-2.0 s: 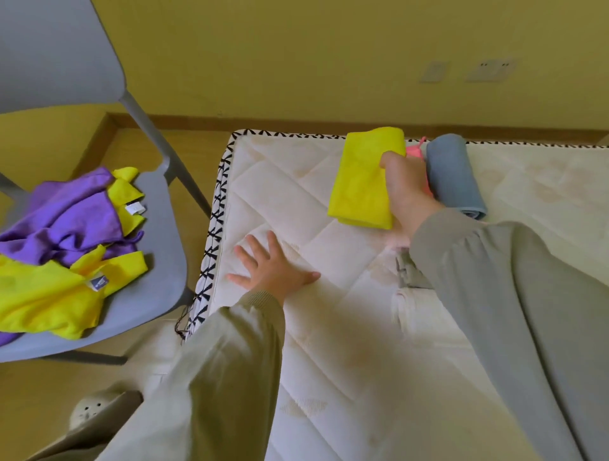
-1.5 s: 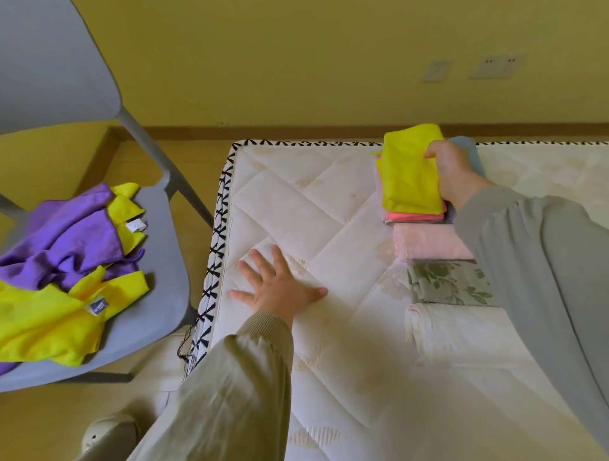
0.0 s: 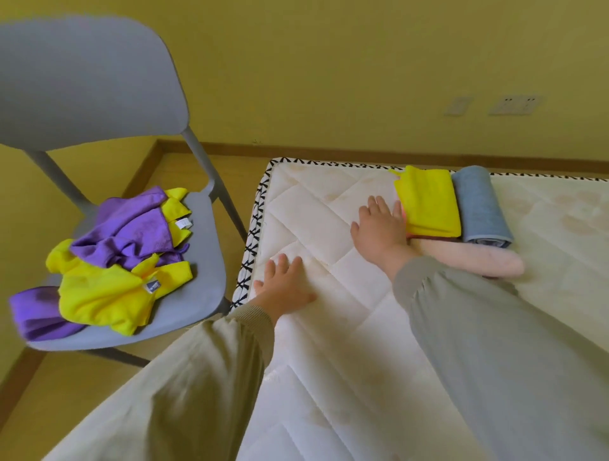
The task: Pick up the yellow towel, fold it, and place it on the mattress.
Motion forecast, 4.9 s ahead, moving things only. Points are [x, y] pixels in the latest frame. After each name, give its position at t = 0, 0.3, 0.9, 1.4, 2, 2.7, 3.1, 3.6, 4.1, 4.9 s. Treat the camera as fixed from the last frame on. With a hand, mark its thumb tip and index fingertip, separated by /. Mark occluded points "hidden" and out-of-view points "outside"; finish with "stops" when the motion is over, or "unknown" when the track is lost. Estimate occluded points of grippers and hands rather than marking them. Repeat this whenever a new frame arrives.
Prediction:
yellow towel: [114, 293] [114, 293] [107, 294] [20, 258] outside hidden hidden hidden hidden hidden
left hand: [315, 294]/[301, 259] [198, 280]/[209, 252] [66, 291]/[80, 285] outside outside unknown
right hand: [355, 219]/[363, 207] [280, 245]/[285, 233] [124, 295]/[128, 265] [21, 255]/[19, 244] outside unknown

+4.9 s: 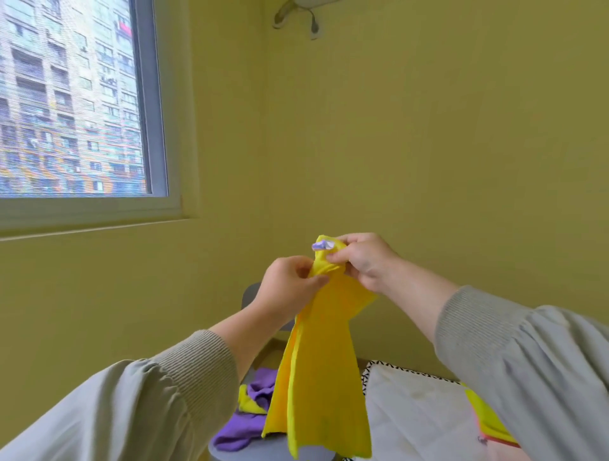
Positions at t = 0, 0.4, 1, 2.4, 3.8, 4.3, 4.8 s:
yellow towel: [322, 356] [290, 363] [331, 342] [333, 354] [385, 399] outside [394, 458]
left hand: [326, 275]/[322, 276] [304, 255]/[307, 268] [313, 276]/[319, 255] [319, 262]/[319, 256] [295, 262]/[295, 263] [324, 367]/[328, 375] [341, 362]/[341, 361]
right hand: [324, 261]/[323, 248] [319, 263]/[317, 253] [336, 251]/[329, 233] [332, 247]/[337, 262] [426, 280]/[451, 288] [455, 382]/[464, 390] [431, 379]/[432, 384]

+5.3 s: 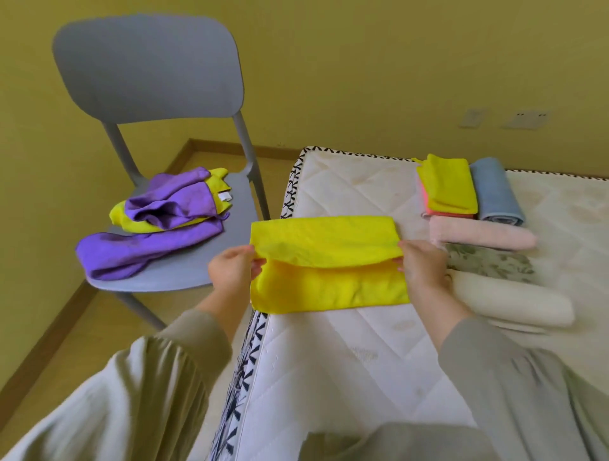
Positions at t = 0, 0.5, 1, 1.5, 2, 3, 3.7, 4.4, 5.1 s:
yellow towel: [328, 263] [332, 266] [329, 270] [328, 270] [328, 270] [328, 270] [328, 270] [332, 273] [329, 250]
left hand: [252, 254]/[254, 250] [251, 300]/[266, 290] [258, 304]/[263, 293] [306, 291]/[299, 263] [303, 292]/[296, 263] [312, 244]/[315, 235] [329, 277]/[319, 249] [324, 289]/[317, 260] [315, 223]/[296, 190]
right hand: [397, 243]/[392, 245] [413, 291]/[405, 284] [405, 300]/[402, 291] [353, 284]/[360, 261] [359, 248]/[365, 228] [345, 268]/[352, 248] [345, 264]/[352, 242] [381, 257]/[397, 252] [345, 207]/[341, 204]

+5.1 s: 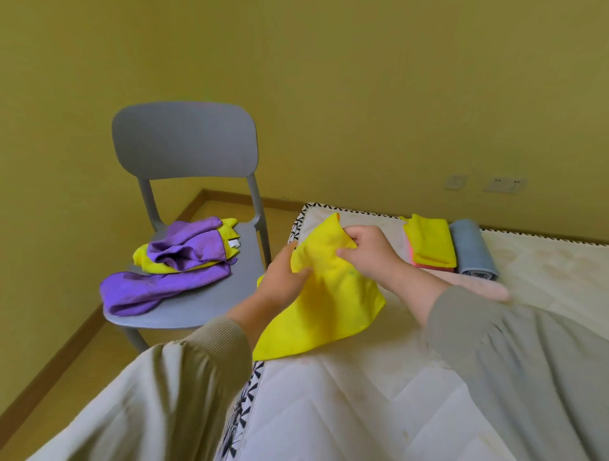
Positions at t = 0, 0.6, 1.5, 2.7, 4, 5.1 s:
yellow towel: [322, 290] [334, 320] [270, 330] [300, 305] [324, 340] [323, 343]
left hand: [311, 266]/[296, 238] [287, 198]/[279, 204] [225, 163]/[220, 156] [201, 158]/[217, 149] [274, 276]/[280, 274] [276, 368]/[291, 364]
right hand: [337, 254]/[334, 251] [324, 221]/[326, 197] [374, 218]/[405, 234] [405, 188]/[398, 180] [362, 274]/[362, 280] [375, 355]/[365, 352]

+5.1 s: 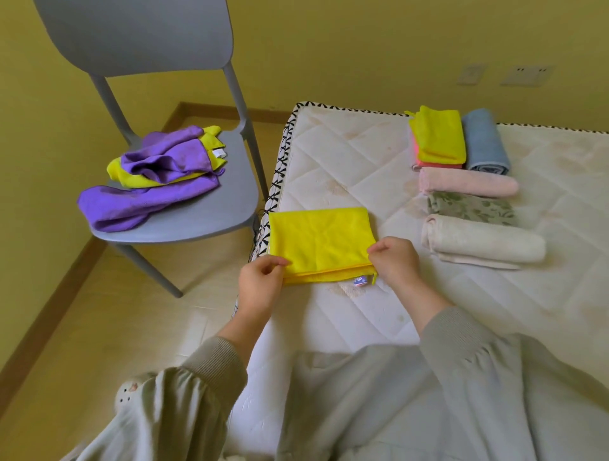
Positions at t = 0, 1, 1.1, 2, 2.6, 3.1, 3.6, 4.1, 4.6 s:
yellow towel: [322, 245] [320, 249] [320, 249] [320, 249] [320, 249] [322, 251] [335, 230] [337, 237] [343, 241]
left hand: [276, 270]/[291, 264] [301, 258]/[296, 233] [302, 256]/[295, 231] [303, 256]/[296, 232] [294, 244]/[279, 219] [282, 248]/[259, 226] [321, 231]/[302, 178] [329, 210]/[340, 206] [314, 229]/[315, 211]
right hand: [373, 254]/[364, 252] [310, 234]/[311, 207] [309, 239]/[311, 215] [350, 241]/[355, 217] [352, 242]/[358, 216] [357, 233]/[369, 242] [355, 212]/[358, 204] [395, 195]/[371, 214] [362, 237]/[356, 225]

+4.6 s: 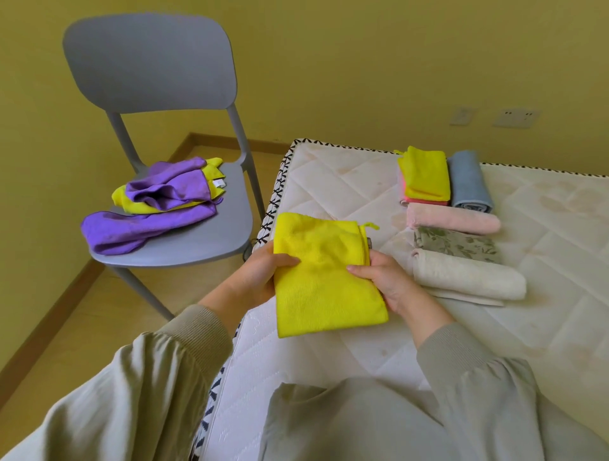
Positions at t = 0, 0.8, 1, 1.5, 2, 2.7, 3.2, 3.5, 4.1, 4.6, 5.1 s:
yellow towel: [325, 274] [316, 297] [317, 286] [318, 287] [320, 291] stops
left hand: [299, 262]/[302, 243] [288, 281]/[279, 276] [285, 276]/[277, 265] [277, 277]/[282, 270] [293, 275]/[284, 290] [286, 306]/[287, 295] [288, 304]/[288, 297] [298, 291]/[291, 287] [293, 305]/[292, 284] [290, 269]/[278, 245] [316, 298]/[313, 269]
right hand: [345, 270]/[341, 258] [338, 285]/[341, 281] [342, 279]/[349, 271] [346, 278]/[342, 267] [351, 269]/[352, 280] [352, 277]/[361, 283] [336, 285]/[358, 289] [335, 285]/[361, 294] [343, 278]/[352, 288] [340, 292]/[347, 290] [326, 293]/[329, 274]

